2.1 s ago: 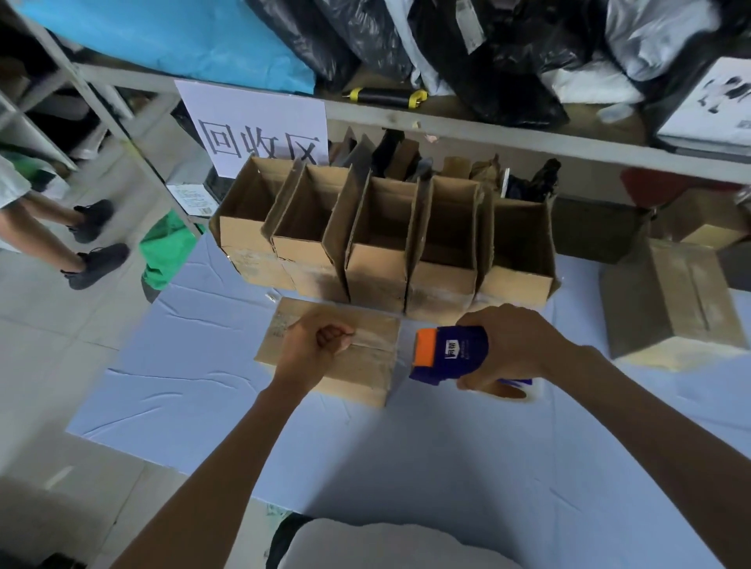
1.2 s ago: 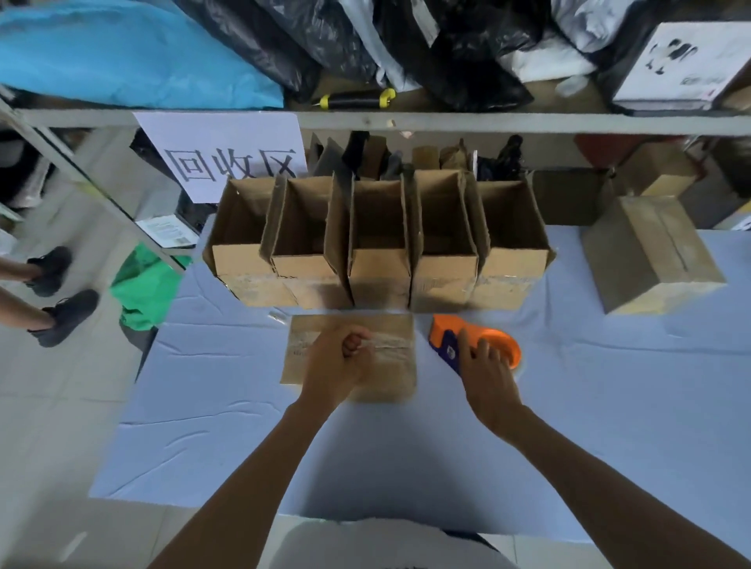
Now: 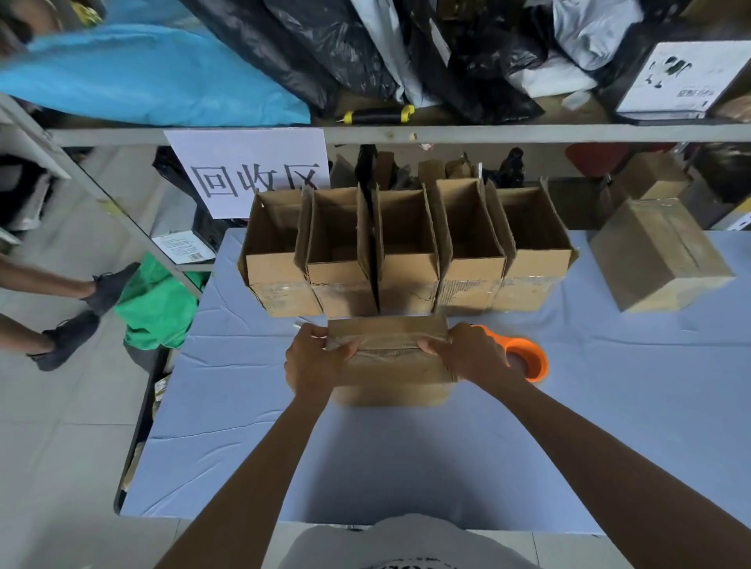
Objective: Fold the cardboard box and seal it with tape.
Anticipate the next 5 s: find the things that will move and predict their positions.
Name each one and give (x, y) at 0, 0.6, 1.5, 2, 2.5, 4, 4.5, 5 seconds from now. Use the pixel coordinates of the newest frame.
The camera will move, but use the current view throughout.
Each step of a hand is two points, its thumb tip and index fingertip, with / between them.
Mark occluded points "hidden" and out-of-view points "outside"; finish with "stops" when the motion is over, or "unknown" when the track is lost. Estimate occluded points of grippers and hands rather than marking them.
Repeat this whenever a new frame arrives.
small taped cardboard box: (390, 360) (390, 361) (382, 404) (398, 404) (390, 403) (373, 405) stops
orange and blue tape dispenser: (514, 358) (514, 358) (514, 358) (514, 358) (533, 352) (485, 347) (471, 309) (503, 308)
left hand: (355, 339)/(328, 333) (354, 337)/(329, 335) (399, 377)/(385, 320) (428, 372)/(381, 320) (439, 380)/(383, 324) (410, 334)/(412, 329) (399, 325)/(412, 320) (380, 324)/(392, 322)
right hand: (419, 335)/(450, 353) (442, 341)/(453, 357) (431, 337)/(418, 339) (427, 353)/(422, 349) (481, 344)/(488, 333) (468, 372)/(467, 321) (459, 352)/(451, 296) (495, 351)/(485, 295)

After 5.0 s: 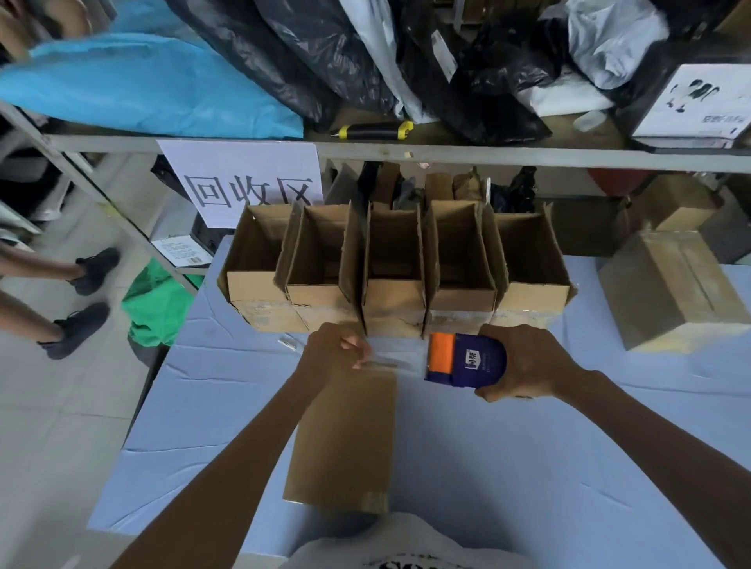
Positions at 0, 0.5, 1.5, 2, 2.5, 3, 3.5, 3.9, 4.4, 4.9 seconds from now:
small taped cardboard box: (344, 436) (344, 436) (353, 437) (355, 437) (368, 439) (317, 434) (320, 425) (328, 427) (365, 445) (370, 433)
orange and blue tape dispenser: (472, 361) (475, 366) (472, 362) (477, 371) (454, 369) (376, 355) (448, 388) (431, 378) (469, 385) (489, 406)
left hand: (357, 354)/(368, 353) (375, 358)/(375, 353) (374, 359)/(374, 348) (400, 386)/(346, 354) (384, 382)/(365, 370) (375, 392)/(335, 356) (371, 398)/(334, 345) (378, 396)/(329, 345) (379, 383)/(335, 354) (350, 352)/(349, 347)
right hand: (475, 393)/(470, 331) (477, 395)/(474, 336) (475, 390)/(471, 334) (476, 396)/(470, 339) (441, 389)/(441, 333) (356, 359)/(372, 315) (435, 410)/(449, 359) (415, 398)/(427, 364) (465, 405)/(461, 371) (413, 354)/(413, 351)

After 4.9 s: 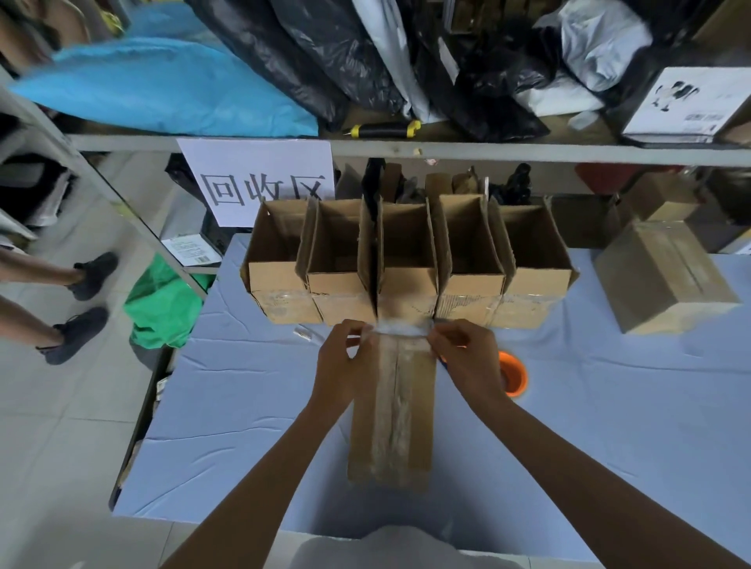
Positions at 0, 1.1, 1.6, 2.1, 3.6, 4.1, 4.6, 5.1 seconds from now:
small taped cardboard box: (393, 407) (398, 403) (399, 400) (399, 401) (375, 400) (379, 406) (378, 389) (365, 398)
left hand: (373, 332)/(371, 328) (360, 337)/(367, 324) (377, 341)/(370, 333) (375, 334)/(371, 340) (366, 362)/(360, 342) (349, 310)/(344, 302) (402, 375)/(373, 345) (411, 404)/(360, 351)
right hand: (432, 332)/(431, 330) (432, 347)/(435, 320) (409, 346)/(401, 330) (408, 337)/(402, 331) (417, 387)/(395, 333) (397, 371)/(412, 363) (424, 395)/(426, 412) (465, 377)/(494, 373)

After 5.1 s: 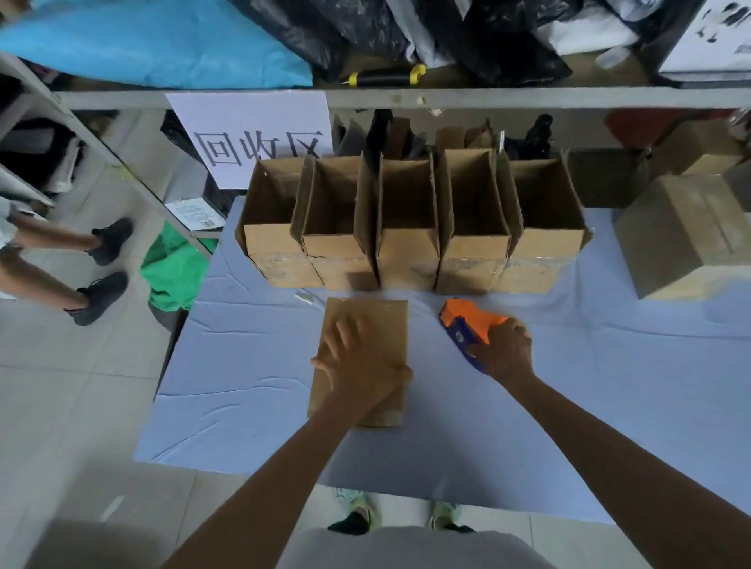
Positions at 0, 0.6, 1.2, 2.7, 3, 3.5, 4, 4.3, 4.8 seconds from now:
small taped cardboard box: (361, 361) (342, 373) (342, 373) (342, 373) (342, 373) (342, 373) (349, 371) (346, 372) (376, 382)
orange and blue tape dispenser: (479, 332) (449, 326) (424, 348) (456, 282) (452, 279) (445, 276) (441, 279) (442, 289) (456, 289)
left hand: (407, 368)/(358, 315) (394, 343)/(387, 285) (391, 312)/(395, 313) (368, 293)/(368, 296) (375, 293)/(370, 292) (373, 290)/(367, 292) (370, 298)/(371, 293) (387, 311)/(351, 288) (404, 324)/(377, 308)
right hand: (465, 342)/(496, 339) (462, 360)/(469, 346) (450, 358)/(440, 310) (457, 339)/(454, 281) (457, 334)/(451, 279) (453, 333)/(448, 280) (451, 333)/(448, 282) (448, 338)/(446, 288) (449, 326)/(445, 274)

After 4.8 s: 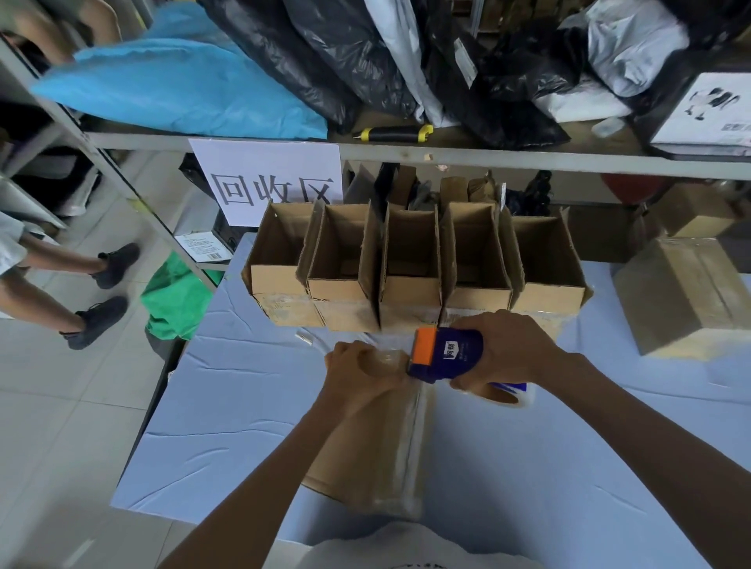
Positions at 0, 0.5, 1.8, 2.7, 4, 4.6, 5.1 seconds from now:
small taped cardboard box: (373, 434) (332, 421) (343, 422) (365, 427) (381, 401) stops
orange and blue tape dispenser: (460, 358) (385, 341) (484, 392) (477, 377) (479, 401) stops
left hand: (404, 373)/(378, 354) (390, 406)/(338, 328) (395, 408)/(346, 335) (411, 399)/(348, 344) (359, 347)/(356, 344) (350, 337)/(342, 334) (363, 334)/(361, 329)
right hand: (450, 380)/(447, 325) (362, 352)/(380, 312) (478, 426)/(478, 369) (470, 401)/(469, 352) (409, 351)/(414, 346) (409, 337)/(418, 332) (393, 357)/(386, 339)

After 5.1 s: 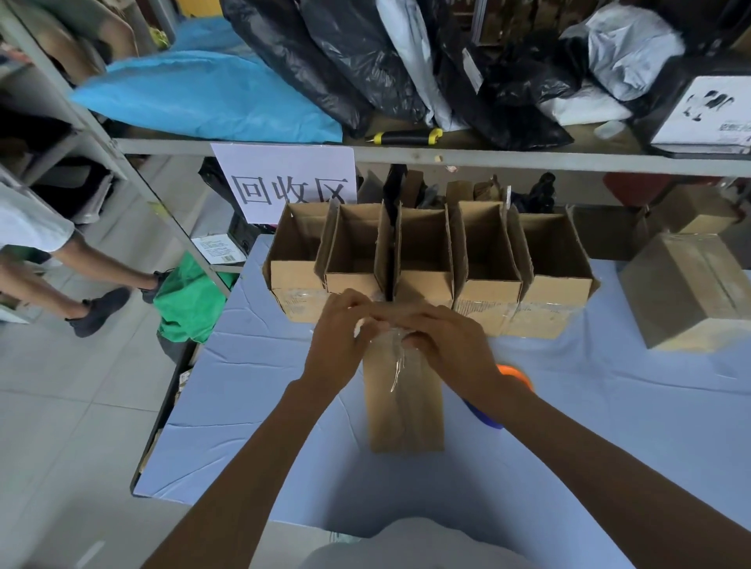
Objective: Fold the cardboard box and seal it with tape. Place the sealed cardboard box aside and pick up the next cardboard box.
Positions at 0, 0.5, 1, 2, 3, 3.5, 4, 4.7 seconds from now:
small taped cardboard box: (404, 381) (405, 386) (407, 385) (425, 386) (726, 348) (682, 273) (683, 264) (692, 279)
open cardboard box with raised flaps: (552, 270) (552, 270) (552, 270) (552, 270) (552, 270) (552, 270) (552, 270) (594, 284)
left hand: (382, 320)/(380, 316) (388, 326)/(386, 321) (375, 337)/(377, 337) (410, 385)/(381, 338) (702, 344)/(658, 319) unknown
right hand: (412, 341)/(404, 324) (410, 326)/(402, 323) (398, 326)/(390, 323) (432, 357)/(436, 338) (747, 340)/(744, 319) (683, 275)/(679, 263) (659, 281)/(650, 274) (666, 243)/(657, 225)

